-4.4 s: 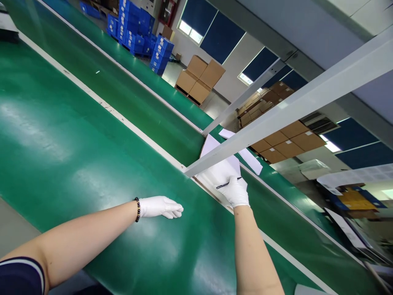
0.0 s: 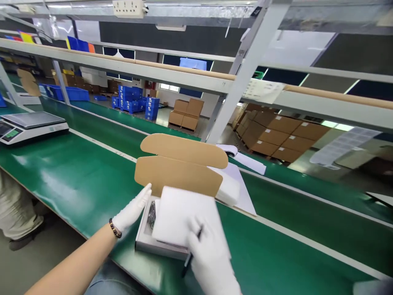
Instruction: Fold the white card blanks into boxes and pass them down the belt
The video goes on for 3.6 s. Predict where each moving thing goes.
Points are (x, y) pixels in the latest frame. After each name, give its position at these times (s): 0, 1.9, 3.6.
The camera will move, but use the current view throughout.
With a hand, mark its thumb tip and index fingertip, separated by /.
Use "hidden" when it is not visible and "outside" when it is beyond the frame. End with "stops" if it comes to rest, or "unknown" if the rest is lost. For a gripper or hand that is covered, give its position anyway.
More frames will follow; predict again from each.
black pen: (190, 254) hidden (233, 244)
white cardboard box: (169, 229) (176, 244) (195, 204)
left hand: (150, 190)/(149, 182) (155, 237)/(166, 217) (172, 204)/(172, 192)

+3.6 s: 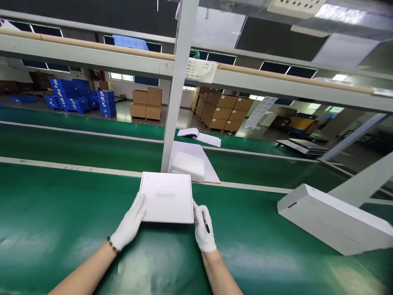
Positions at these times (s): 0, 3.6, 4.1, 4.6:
black pen: (205, 221) (303, 202) (382, 241) (328, 231)
white cardboard box: (166, 199) hidden (237, 224) (283, 227)
white cardboard box: (329, 220) (355, 221) (338, 231) (305, 220)
right hand: (198, 209)/(197, 215) (302, 180)/(309, 180) (369, 228)/(378, 232) (327, 229)/(332, 233)

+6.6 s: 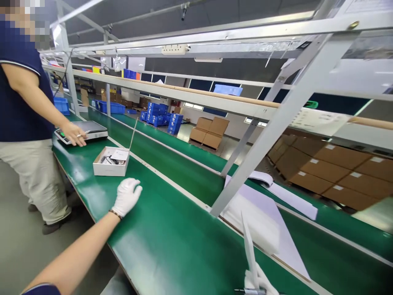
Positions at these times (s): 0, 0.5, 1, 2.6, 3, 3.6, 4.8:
white cardboard box: (112, 161) (115, 168) (181, 250) (210, 266) (208, 285) (206, 269) (220, 262)
white foam sheet: hidden hidden (215, 247) (208, 255) hidden hidden hidden
left hand: (140, 187)/(140, 184) (130, 175)/(130, 170) (170, 203)/(172, 196) (191, 203)/(200, 207) (183, 272)/(191, 245) (179, 260)/(176, 232) (182, 242)/(185, 229)

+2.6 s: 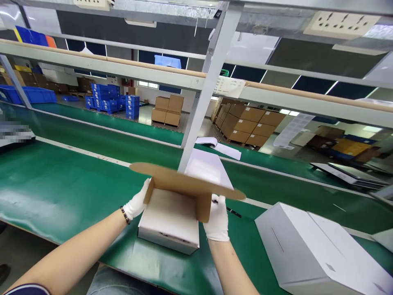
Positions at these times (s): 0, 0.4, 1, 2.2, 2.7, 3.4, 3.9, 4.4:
black pen: (228, 209) (216, 229) (200, 254) (217, 256) (233, 198) (219, 191) (215, 204) (212, 214)
white cardboard box: (171, 220) (169, 235) (171, 225) (179, 215) (187, 232) (187, 237) (234, 235) (275, 234)
left hand: (151, 180)/(162, 180) (154, 235)/(159, 212) (151, 228)/(147, 209) (152, 214)/(155, 203) (153, 223)/(171, 212) (154, 244)/(175, 213) unknown

